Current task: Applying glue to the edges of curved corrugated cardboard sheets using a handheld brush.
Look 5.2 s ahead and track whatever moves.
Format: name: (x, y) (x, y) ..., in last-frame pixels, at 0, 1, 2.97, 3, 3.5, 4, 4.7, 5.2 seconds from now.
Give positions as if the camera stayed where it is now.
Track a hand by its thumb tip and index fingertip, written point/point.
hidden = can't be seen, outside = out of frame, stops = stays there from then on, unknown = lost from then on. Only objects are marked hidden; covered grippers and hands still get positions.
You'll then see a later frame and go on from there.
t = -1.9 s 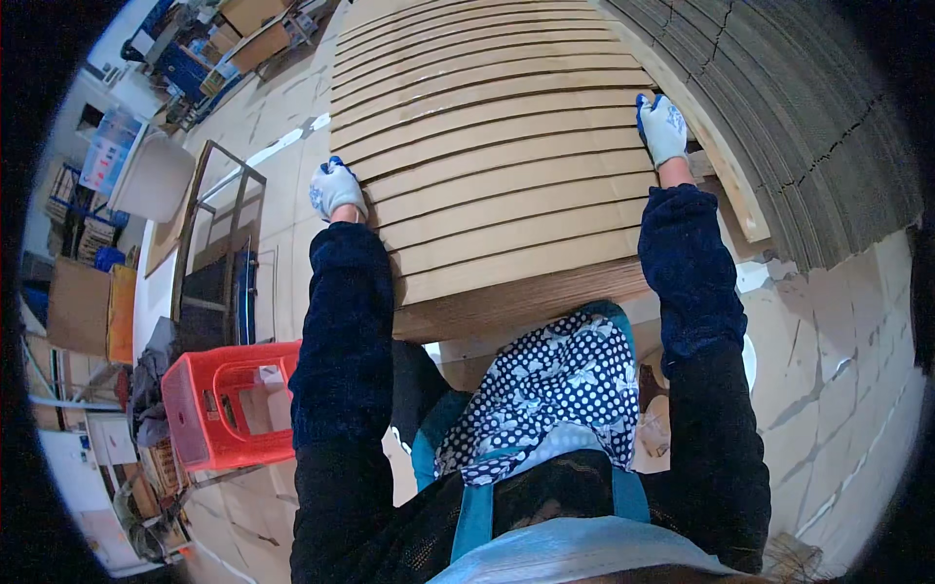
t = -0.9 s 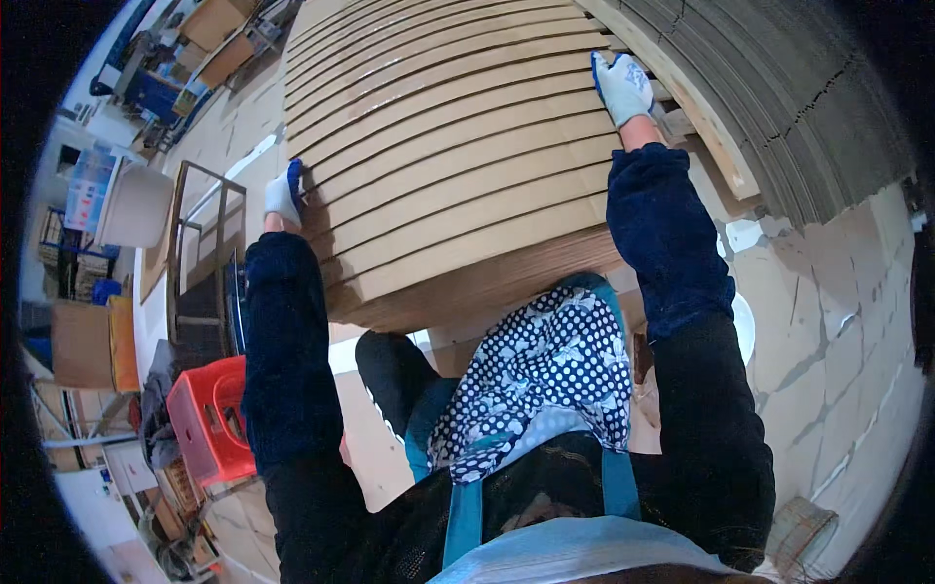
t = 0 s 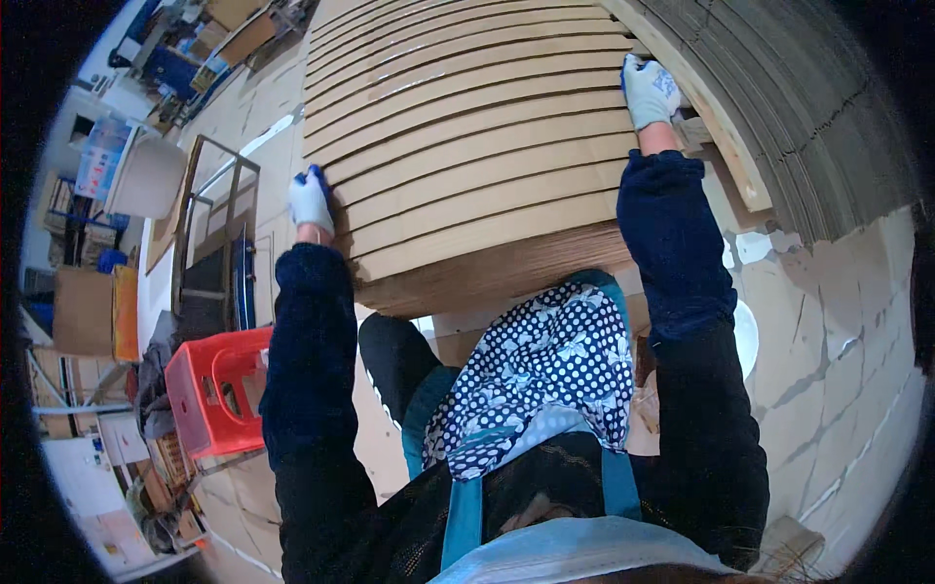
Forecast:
wide wooden-handled glue brush: hidden hidden (729, 336) (728, 334) (713, 335) (744, 364) (737, 360) (757, 287)
left hand: (316, 164)/(322, 176) (323, 179)/(323, 199) (320, 123)/(310, 147) (319, 123)/(310, 146) (315, 122)/(303, 144) (317, 122)/(306, 145) (317, 119)/(319, 128) (318, 115)/(325, 135)
right hand: (629, 54)/(646, 73) (635, 57)/(645, 73) (736, 338)/(734, 336) (733, 335)/(731, 333) (718, 335)/(717, 338) (756, 382)/(747, 379) (717, 368)/(732, 355) (736, 305)/(741, 287)

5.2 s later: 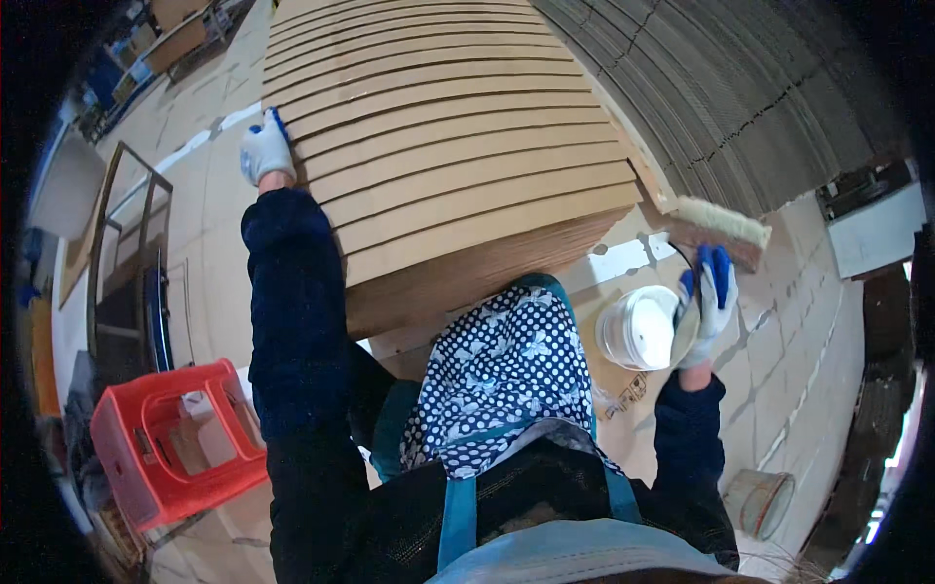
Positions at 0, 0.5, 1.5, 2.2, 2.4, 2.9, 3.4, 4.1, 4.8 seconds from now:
wide wooden-handled glue brush: (707, 260) (462, 134) (457, 152) (416, 101) (367, 29) (412, 159) (412, 155) (447, 256) (517, 120)
right hand: (690, 277)/(696, 261) (454, 108)/(462, 114) (435, 118)/(454, 108) (392, 74)/(410, 74) (361, 17)/(380, 12) (382, 130)/(406, 127) (390, 144)/(410, 133) (435, 208)/(436, 188) (508, 83)/(507, 86)

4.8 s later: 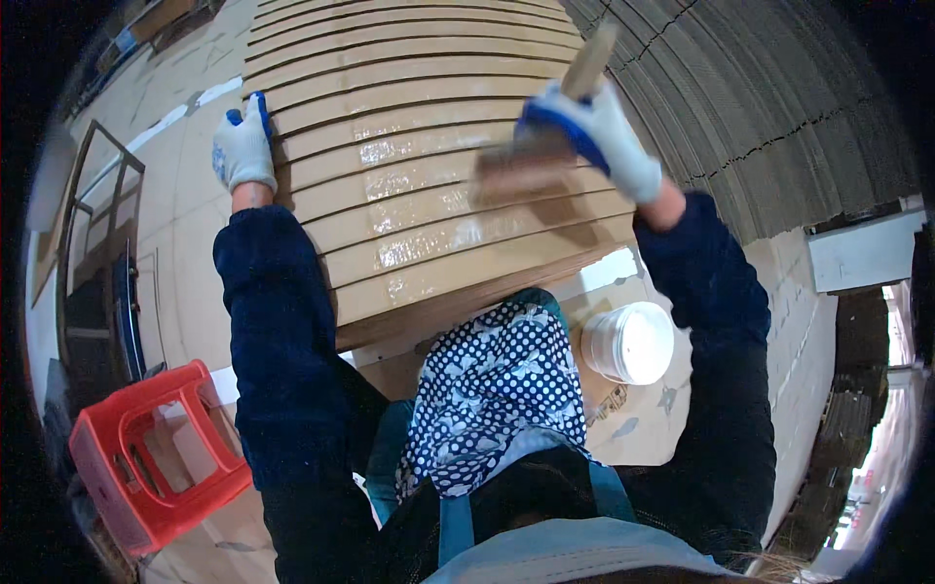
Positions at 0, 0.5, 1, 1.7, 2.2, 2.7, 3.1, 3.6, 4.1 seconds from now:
wide wooden-handled glue brush: (544, 139) (565, 185) (587, 155) (573, 179) (525, 98) outside (437, 29) (403, 78) (371, 77)
right hand: (541, 97)/(535, 97) (574, 153)/(564, 153) (616, 137)/(597, 113) (585, 172)/(572, 151) (521, 90)/(508, 83) outside (422, 1)/(418, 3) (395, 73)/(405, 60) (367, 53)/(395, 38)

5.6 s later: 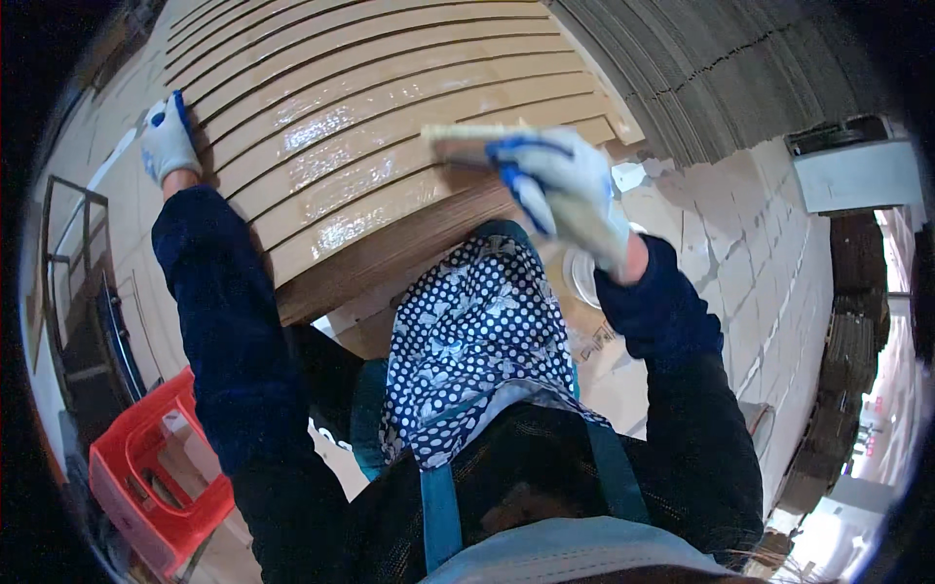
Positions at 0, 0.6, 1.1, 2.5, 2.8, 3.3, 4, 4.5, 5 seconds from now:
wide wooden-handled glue brush: (504, 164) (568, 129) (539, 109) (528, 163) (535, 179) (448, 195) (348, 156) outside (415, 3)
left hand: (176, 93)/(180, 105) (173, 96)/(176, 105) (172, 99)/(179, 111) (171, 96)/(173, 108) (173, 95)/(176, 106) (178, 92)/(178, 109) (181, 92)/(179, 119) (180, 96)/(183, 123) (180, 97)/(180, 126)
right hand: (518, 218)/(512, 197) (584, 136)/(574, 118) (538, 111)/(522, 89) (522, 155)/(517, 132) (527, 192)/(528, 164) (434, 189)/(437, 171) (362, 111)/(359, 103) outside (426, 9)/outside

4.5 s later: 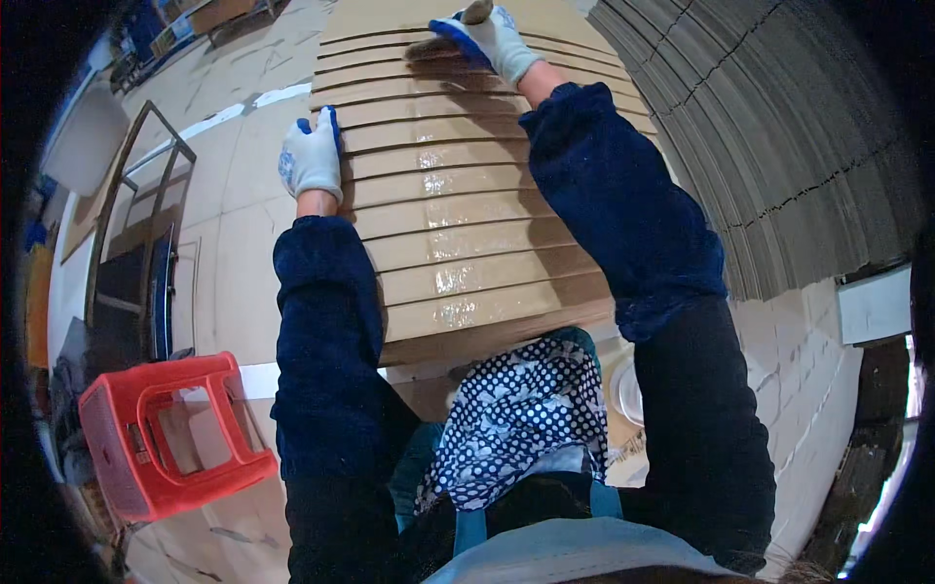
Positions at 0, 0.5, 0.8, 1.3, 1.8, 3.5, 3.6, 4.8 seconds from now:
wide wooden-handled glue brush: (450, 39) (583, 137) (571, 115) (665, 389) (595, 394) (604, 398) stops
fanned batch of brown cardboard sheets: (475, 124) (475, 124) (475, 124) (475, 124) (475, 124) (487, 110) (488, 114) (491, 154)
left hand: (328, 109)/(321, 136) (327, 110)/(317, 137) (323, 109)/(314, 132) (311, 113)/(311, 116) (294, 279)/(297, 262) (331, 277)/(325, 291) (338, 283)/(328, 300) (326, 250)/(318, 268)
right hand: (441, 17)/(448, 26) (586, 139)/(580, 118) (594, 94)/(570, 96) (662, 389)/(662, 375) (606, 387)/(602, 387) (668, 228)/(667, 235) (668, 231)/(670, 240) (671, 216)/(668, 233)

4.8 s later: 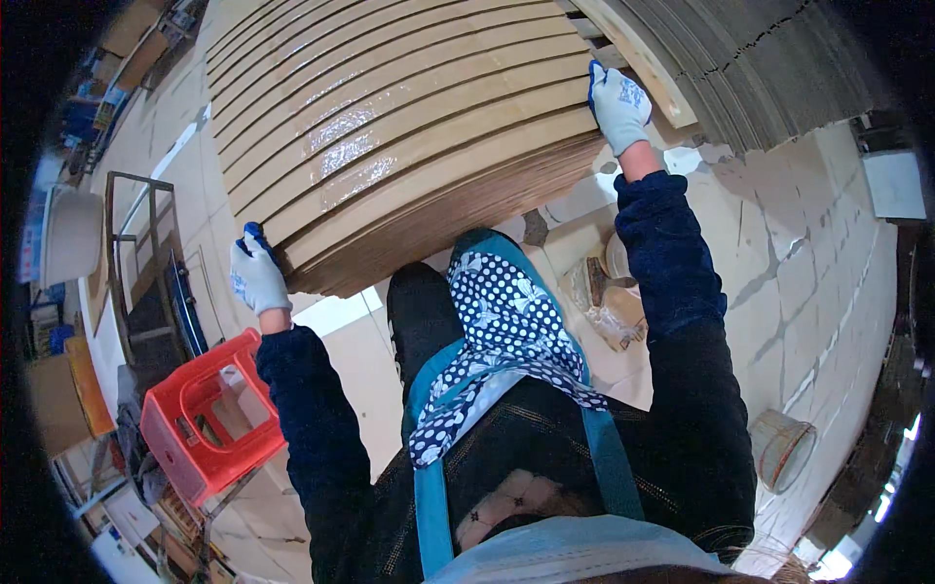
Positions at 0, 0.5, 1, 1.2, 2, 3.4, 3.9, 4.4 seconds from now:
fanned batch of brown cardboard sheets: (387, 73) (388, 69) (382, 57) (376, 37) (382, 68) (383, 74) (383, 83) (381, 74)
left hand: (249, 228)/(255, 242) (238, 229)/(251, 248) (259, 239)/(252, 266) (229, 240)/(256, 254) (242, 225)/(247, 243) (268, 250)/(266, 269) (246, 248)/(254, 242) (256, 234)/(255, 248)
right hand: (592, 67)/(603, 87) (599, 67)/(608, 76) (601, 81)/(616, 80) (611, 70)/(618, 82) (589, 62)/(596, 78) (596, 86)/(612, 89) (603, 72)/(597, 86) (588, 68)/(596, 87)

